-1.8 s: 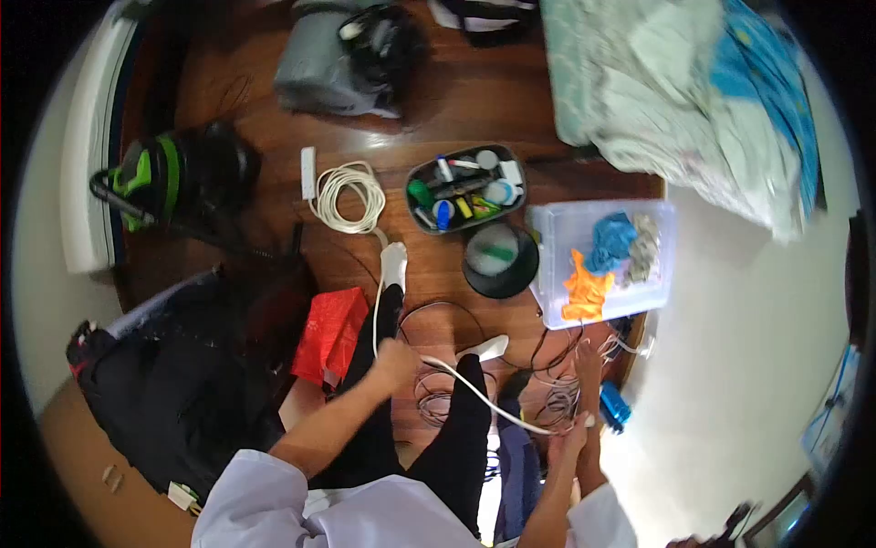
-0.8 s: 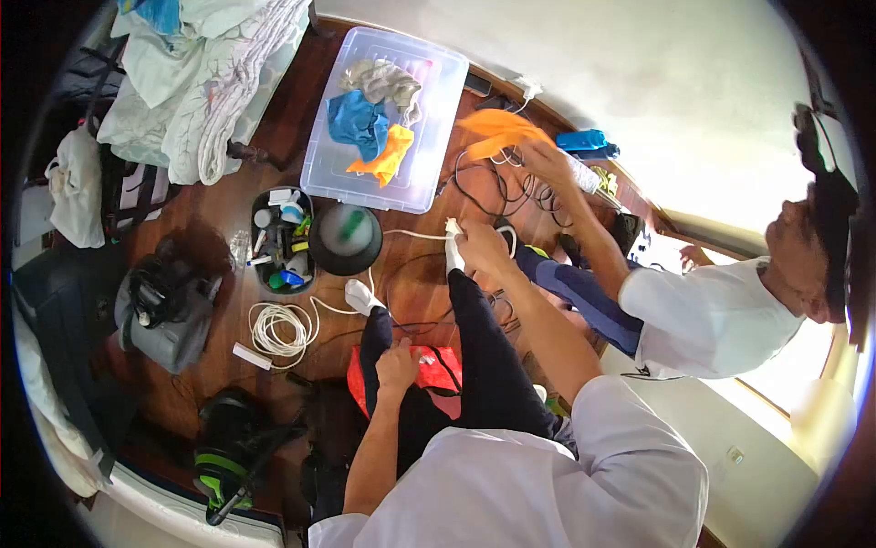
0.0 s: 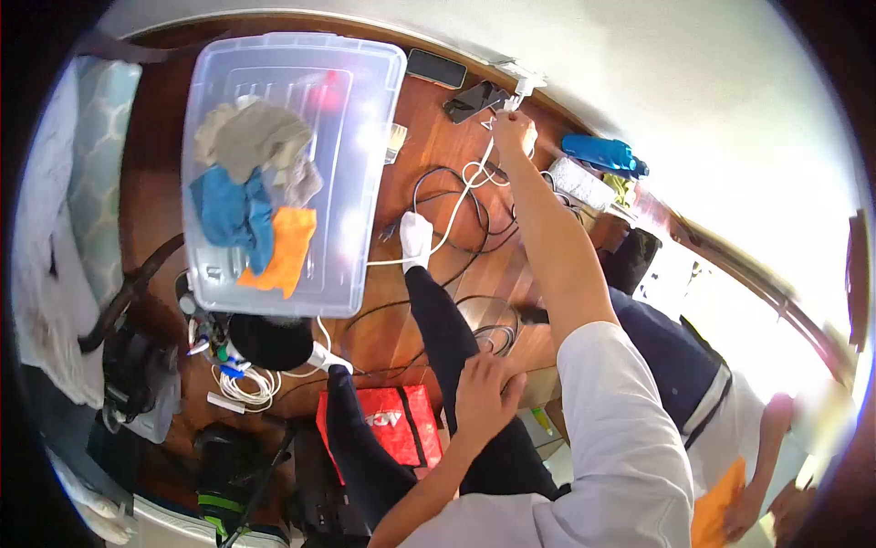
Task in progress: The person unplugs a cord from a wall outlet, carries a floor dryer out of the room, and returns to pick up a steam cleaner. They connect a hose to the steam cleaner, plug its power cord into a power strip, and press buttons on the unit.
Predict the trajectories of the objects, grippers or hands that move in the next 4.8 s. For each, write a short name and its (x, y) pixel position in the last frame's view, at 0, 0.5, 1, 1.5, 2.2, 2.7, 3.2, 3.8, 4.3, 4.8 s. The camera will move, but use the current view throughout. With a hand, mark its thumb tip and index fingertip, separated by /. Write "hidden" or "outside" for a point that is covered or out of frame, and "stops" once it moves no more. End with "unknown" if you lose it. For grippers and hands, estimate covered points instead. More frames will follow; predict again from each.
white extension cord plug end: (511, 107) (511, 84) (511, 80) (504, 97) stops
gray floor dryer: (141, 390) (141, 390) (141, 390) (141, 390) (141, 390) (141, 390) (137, 391) (155, 401) (167, 463) (234, 526)
left hand: (519, 374)/(512, 361) (547, 318)/(537, 304) (548, 312)/(535, 299) (460, 372)/(457, 368) outside (288, 546)/(296, 536) (272, 547)/(284, 544) outside/(342, 544) (448, 513)/(454, 505) (622, 472)/(628, 454)
right hand: (503, 108)/(501, 114) (508, 85)/(507, 90) (506, 79)/(511, 85) (534, 218)/(531, 221) (191, 489)/(202, 483) (136, 503)/(131, 491) (116, 421)/(102, 405) (128, 424)/(125, 421) (150, 493)/(143, 490) outside

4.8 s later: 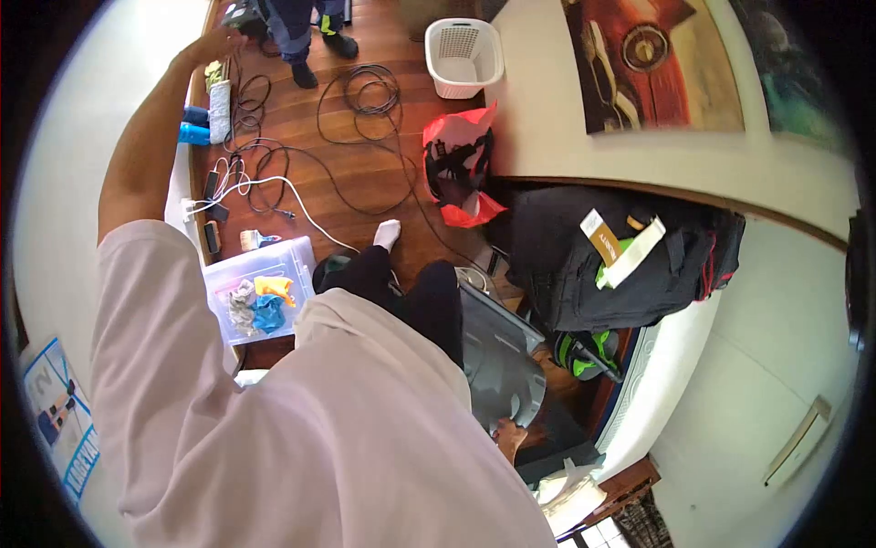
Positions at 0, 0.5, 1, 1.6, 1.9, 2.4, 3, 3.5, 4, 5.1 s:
gray floor dryer: (498, 359) (475, 312) (467, 309) (444, 277) (421, 240) (400, 172) (380, 81) (361, 2) outside outside
left hand: (245, 35)/(237, 41) (209, 52)/(203, 58) (308, 83)/(304, 84) outside outside outside unknown
right hand: (502, 416)/(503, 417) (485, 368)/(486, 368) (472, 359)/(481, 355) (438, 330)/(441, 332) (407, 288)/(407, 293) (372, 211)/(375, 218) (351, 90)/(353, 97) (336, 7)/(337, 13) outside outside

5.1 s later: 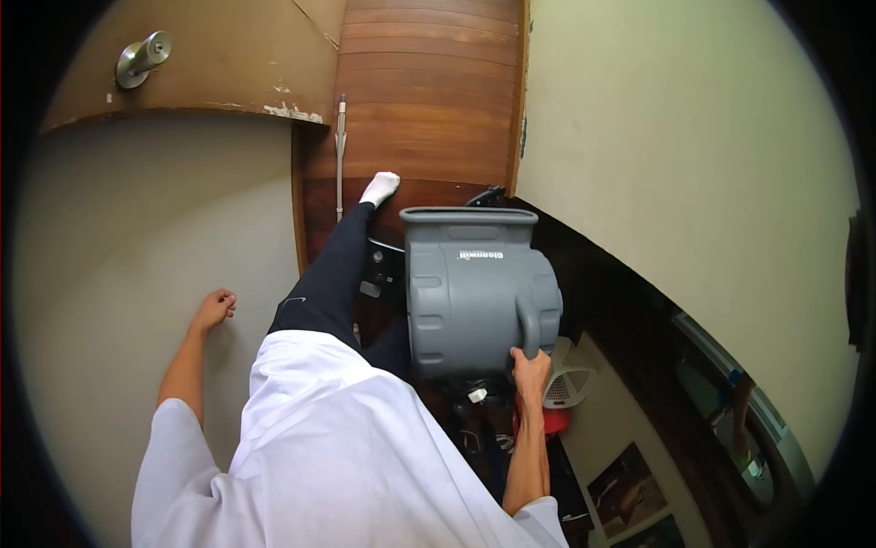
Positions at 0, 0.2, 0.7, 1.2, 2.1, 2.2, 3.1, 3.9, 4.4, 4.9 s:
gray floor dryer: (479, 295) (474, 266) (460, 158) (445, 126) (433, 112) stops
left hand: (233, 295)/(232, 299) (225, 311)/(226, 316) (222, 310)/(225, 317) (216, 308)/(220, 313) (275, 212)/(276, 222) (297, 175)/(294, 189) (518, 364)/(504, 360) (507, 471)/(506, 466) (488, 476)/(488, 470) (489, 496)/(491, 494)
right hand: (513, 348)/(519, 353) (504, 309)/(509, 315) (493, 154)/(498, 165) (466, 109)/(469, 120) (448, 139)/(446, 145) (445, 202)/(442, 205) outside (427, 478)/(422, 473) (425, 477)/(425, 475) (450, 506)/(447, 501)

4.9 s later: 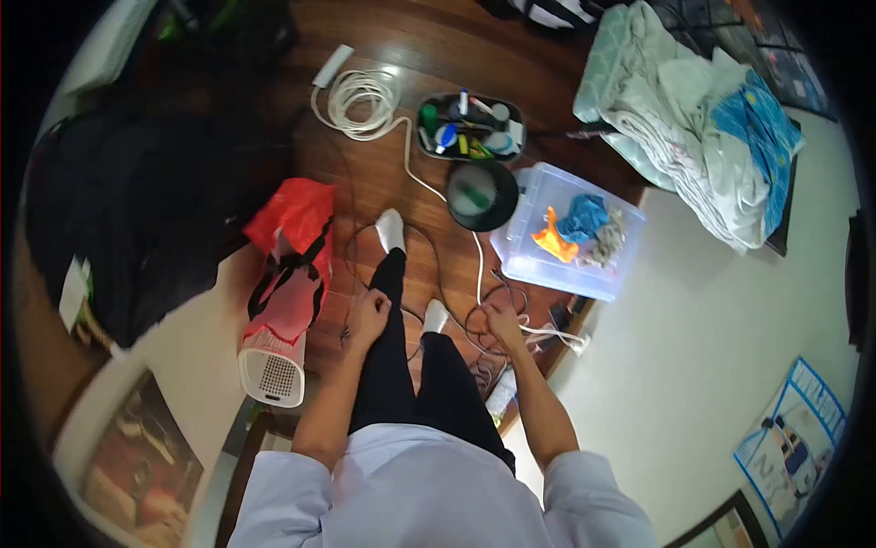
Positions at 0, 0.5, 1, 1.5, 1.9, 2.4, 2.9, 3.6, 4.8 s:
black power cord: (485, 373) (485, 373) (485, 373) (485, 373) (485, 373) (485, 373) (473, 381) (470, 419) (460, 421)
black steam hose with nozzle: hidden hidden (396, 426) (396, 426) (396, 426) (396, 426) (396, 426) (383, 411) (419, 463)
left hand: (389, 296)/(384, 294) (372, 293)/(370, 278) (394, 312)/(391, 296) (450, 315)/(442, 307) (462, 347)/(457, 340) (489, 375)/(493, 366) (467, 379)/(480, 366) (478, 415)/(477, 412) (447, 419)/(450, 417)
right hand: (485, 300)/(483, 305) (458, 279)/(455, 280) (472, 335)/(463, 332) (416, 452)/(408, 447) (385, 461)/(380, 458) (441, 464)/(437, 465) (444, 458)/(438, 457) (376, 418)/(374, 417) (426, 457)/(413, 462)

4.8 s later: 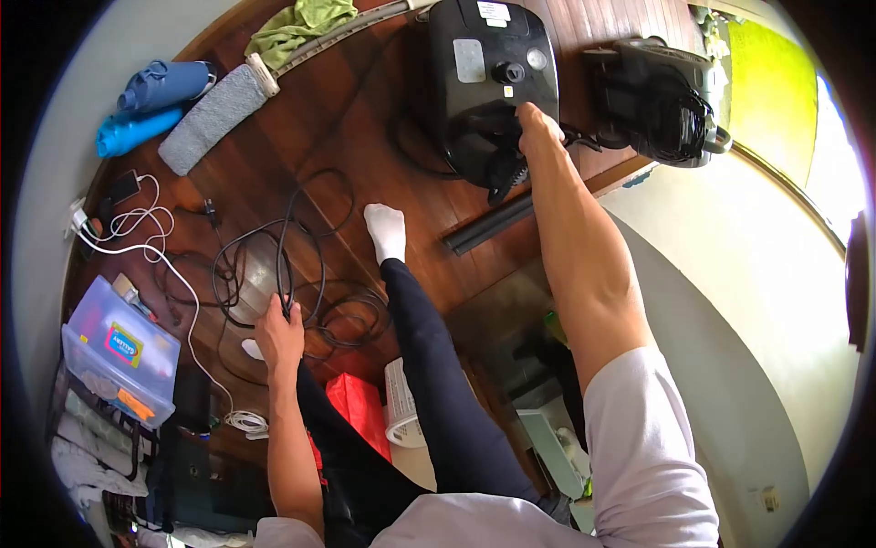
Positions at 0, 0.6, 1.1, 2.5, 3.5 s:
black steam cleaner: (493, 85) (493, 85) (494, 99) (494, 106) (357, 434)
black power cord: (281, 253) (287, 259) (292, 269) (257, 342) outside
black steam hose with nozzle: (527, 158) (532, 175) (525, 173) (458, 209) hidden
left hand: (294, 300)/(286, 302) (300, 299)/(291, 296) (307, 318)/(297, 315) (262, 382)/(251, 373) outside
right hand: (519, 111)/(551, 135) (551, 130)/(562, 118) (524, 127)/(538, 96) (511, 145)/(512, 117) (446, 539)/(431, 518)

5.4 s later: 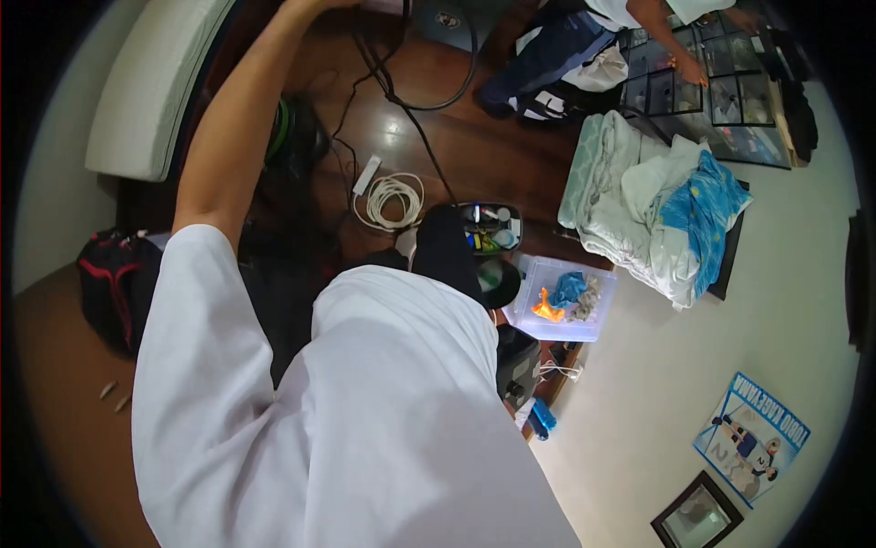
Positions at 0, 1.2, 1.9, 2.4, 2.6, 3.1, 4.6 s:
black steam cleaner: hidden (486, 202) (461, 107) (460, 117) (464, 121) (470, 134) (476, 140)
black power cord: hidden (353, 51) (327, 52) (329, 49) (320, 50) (323, 50) (426, 88)
black steam hose with nozzle: hidden (526, 235) (487, 160) (459, 170) (457, 165) (448, 168) (411, 187)

